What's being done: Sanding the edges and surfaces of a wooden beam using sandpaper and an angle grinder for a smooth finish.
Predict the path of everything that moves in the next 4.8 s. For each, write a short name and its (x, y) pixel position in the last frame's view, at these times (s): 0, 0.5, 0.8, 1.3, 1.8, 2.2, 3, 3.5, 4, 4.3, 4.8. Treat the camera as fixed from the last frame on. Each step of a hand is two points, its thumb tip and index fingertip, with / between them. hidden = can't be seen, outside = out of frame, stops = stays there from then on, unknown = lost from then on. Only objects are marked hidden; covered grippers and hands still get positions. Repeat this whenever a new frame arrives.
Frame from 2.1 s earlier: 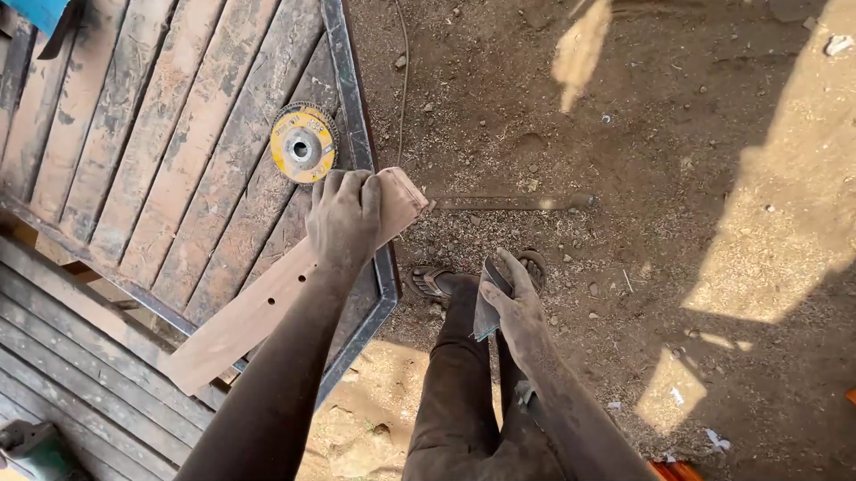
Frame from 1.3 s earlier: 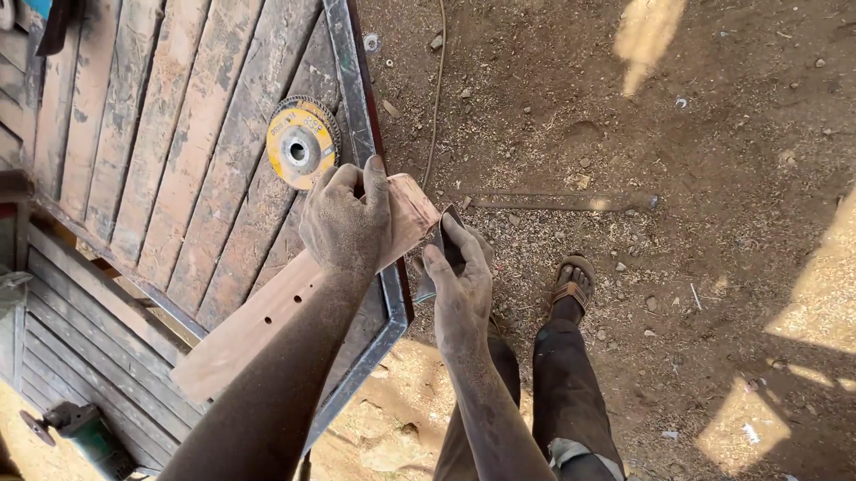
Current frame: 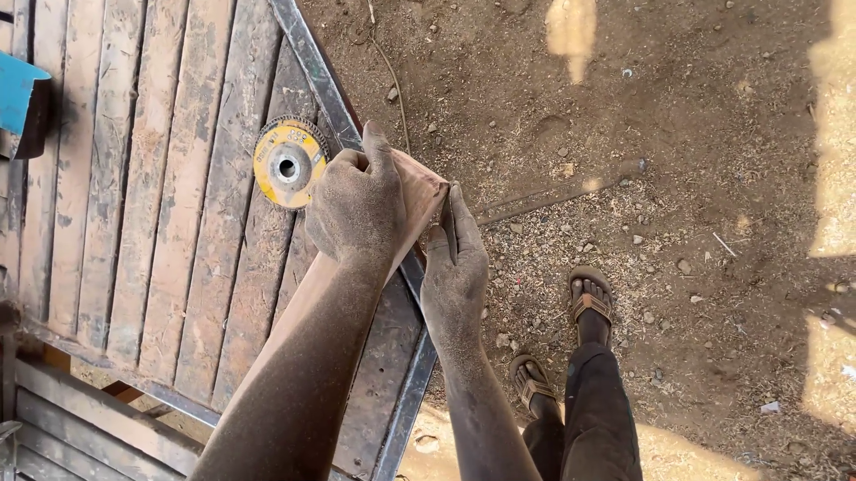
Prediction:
folded dark sandpaper: (448, 227) (452, 216) (446, 185) (446, 191) (454, 201) (439, 245) (445, 258) (459, 264) (452, 223) (454, 216) (459, 208)
left hand: (374, 126)/(382, 178) (391, 119)/(391, 171) (392, 129)/(385, 178) (389, 130)/(387, 178) (386, 132)/(383, 180) (383, 132)/(386, 179) (375, 131)/(377, 185) (380, 130)/(382, 181) (386, 125)/(386, 179) (383, 126)/(385, 180) (389, 132)/(389, 182)
right hand: (433, 231)/(450, 188) (454, 218)/(455, 176) (443, 220)/(441, 173) (449, 217)/(450, 167) (456, 222)/(458, 175) (461, 226)/(449, 208) (442, 273)/(453, 276) (443, 257)/(448, 232) (466, 183)/(455, 172) (469, 167)/(456, 159) (466, 166)/(452, 172)

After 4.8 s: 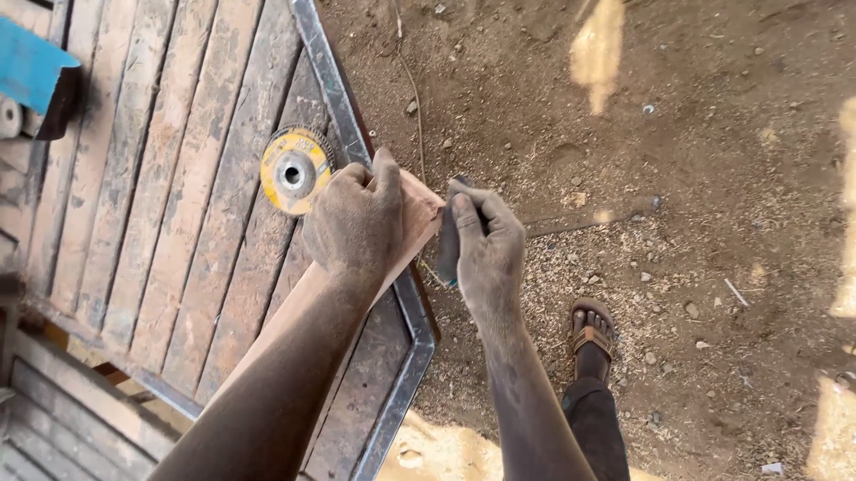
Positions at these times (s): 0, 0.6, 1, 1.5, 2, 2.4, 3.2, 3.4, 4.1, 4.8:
wooden beam with drilled holes: (301, 291) (309, 288) (305, 296) (304, 299) (299, 303) (300, 299) (304, 296) (302, 297) (299, 310) (286, 334)
folded dark sandpaper: (449, 235) (457, 223) (456, 224) (447, 229) (448, 229) (451, 230) (453, 219) (454, 222) (446, 243) (445, 211)
left hand: (388, 153)/(385, 201) (391, 152)/(384, 201) (387, 155)/(382, 202) (388, 155)/(384, 202) (386, 155)/(381, 199) (390, 162)/(384, 200) (389, 155)/(381, 200) (387, 156)/(381, 203) (384, 158)/(379, 206) (349, 158)/(364, 195)
right hand: (460, 195)/(446, 199) (463, 186)/(448, 186) (466, 182)/(452, 177) (455, 185)/(440, 181) (464, 175)/(450, 184) (459, 193)/(446, 196) (457, 173)/(444, 172) (465, 186)/(455, 189) (459, 193)/(445, 203) (424, 191)/(413, 173)

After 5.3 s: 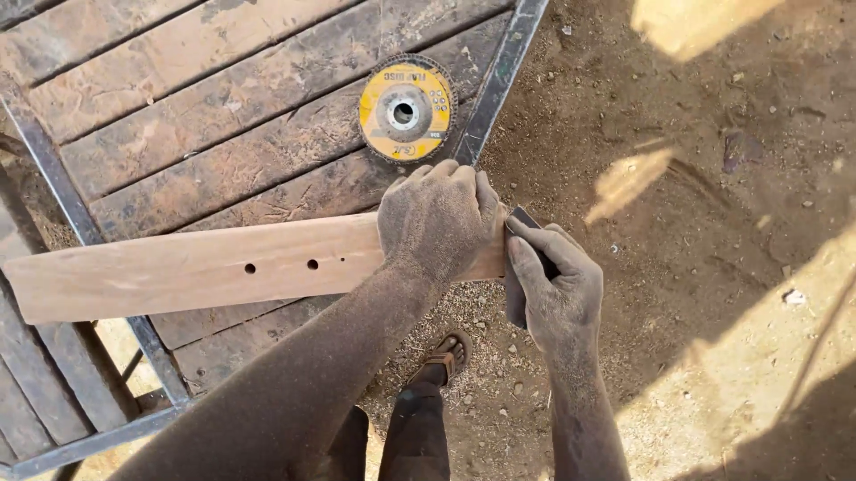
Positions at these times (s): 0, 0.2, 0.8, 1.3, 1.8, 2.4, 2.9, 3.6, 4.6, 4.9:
folded dark sandpaper: (518, 270) (512, 272) (527, 271) (530, 252) (531, 257) (531, 271) (526, 235) (537, 278) (518, 242) (520, 242)
right hand: (514, 239)/(509, 221) (512, 241)/(506, 221) (504, 283)/(511, 237) (501, 265)/(505, 236) (511, 264)/(506, 252) (512, 270)/(512, 240) (509, 217)/(506, 192) (516, 284)/(515, 257) (498, 236)/(493, 213) (506, 229)/(502, 206)

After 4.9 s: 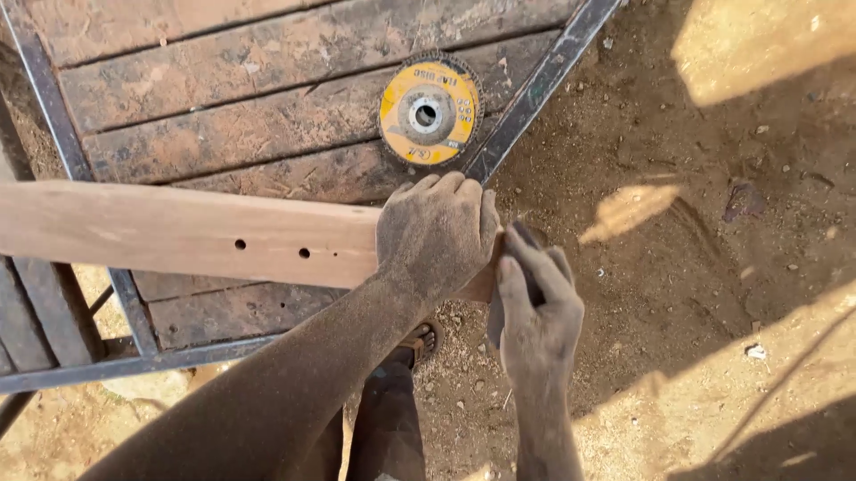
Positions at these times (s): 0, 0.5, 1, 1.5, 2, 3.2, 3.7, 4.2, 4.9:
folded dark sandpaper: (516, 278) (527, 276) (526, 292) (508, 324) (511, 292) (494, 318) (501, 294) (499, 301) (504, 289)
right hand: (506, 264)/(506, 236) (508, 257)/(513, 229) (506, 292)/(507, 264) (517, 304)/(530, 276) (520, 281)/(529, 254) (510, 291)/(507, 270) (524, 267)/(511, 255) (521, 270)/(508, 256) (521, 250)/(511, 232)

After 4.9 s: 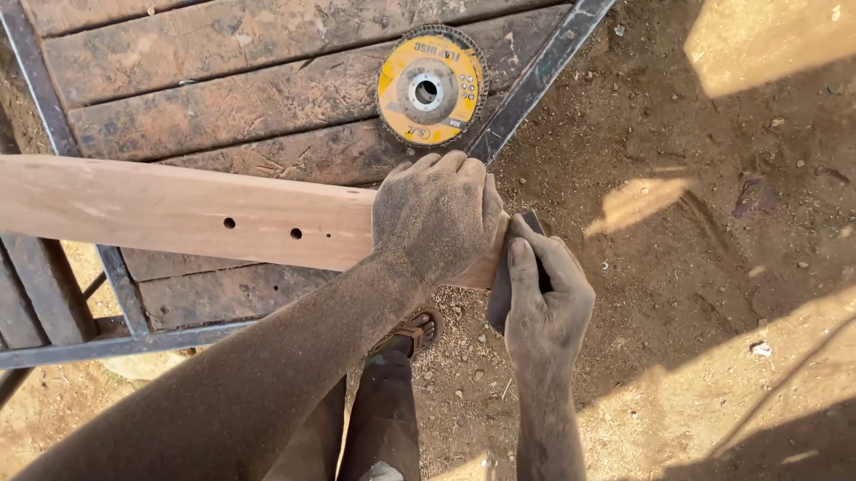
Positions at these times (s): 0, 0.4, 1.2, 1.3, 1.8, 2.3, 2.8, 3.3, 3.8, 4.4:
wooden beam with drilled holes: (245, 218) (246, 215) (244, 221) (247, 218) (247, 218) (248, 224) (284, 264) (308, 291) (356, 314) (349, 274)
folded dark sandpaper: (506, 274) (508, 277) (509, 253) (512, 245) (499, 300) (452, 380) (449, 431) (460, 464) (533, 369) (508, 298)
left hand: (492, 179)/(473, 196) (491, 176)/(472, 191) (489, 179)/(473, 195) (493, 176)/(474, 194) (488, 176)/(473, 192) (485, 178)/(470, 203) (533, 270)/(490, 221) (486, 324)/(488, 246) (528, 264)/(470, 273) (513, 265)/(471, 276)
right hand: (525, 233)/(516, 215) (516, 237)/(515, 213) (532, 215)/(520, 202) (532, 205)/(527, 186) (512, 276)/(506, 253) (452, 358)/(445, 334) (463, 413)/(464, 386) (475, 447)/(476, 419) (541, 357)/(548, 317) (502, 322)/(477, 303)

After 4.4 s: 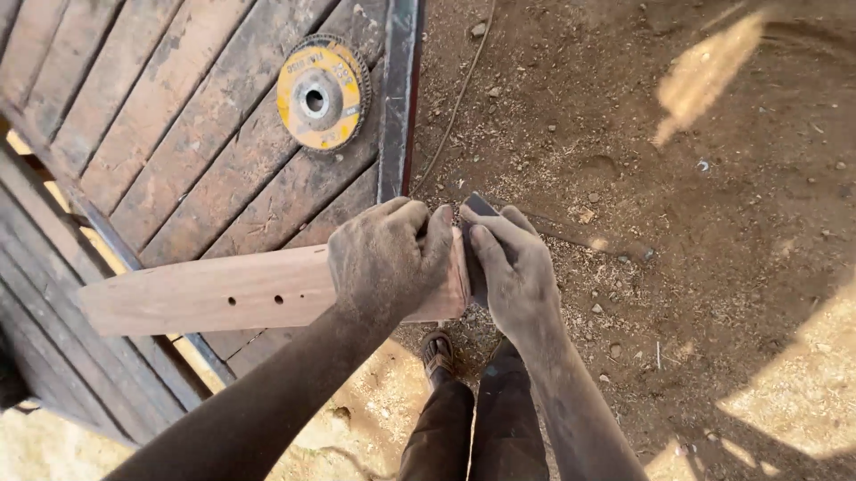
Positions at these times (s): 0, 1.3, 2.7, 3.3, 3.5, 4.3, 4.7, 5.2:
wooden beam with drilled holes: (272, 290) (236, 325) stops
folded dark sandpaper: (475, 251) (435, 341) (441, 332) (446, 326) (444, 343) (430, 367) (429, 373) (426, 364)
left hand: (444, 215)/(416, 246) (406, 284)/(374, 301) (405, 282)/(373, 302) (403, 282)/(372, 303) (403, 283)/(372, 302) (393, 280)/(369, 302) (395, 279)/(371, 305) (402, 277)/(377, 301)
right hand: (472, 278)/(450, 271) (423, 375)/(426, 327) (427, 357)/(426, 313) (431, 342)/(425, 363) (430, 354)/(437, 387) (411, 411)/(416, 367) (414, 414)/(418, 362) (401, 411)/(421, 340)

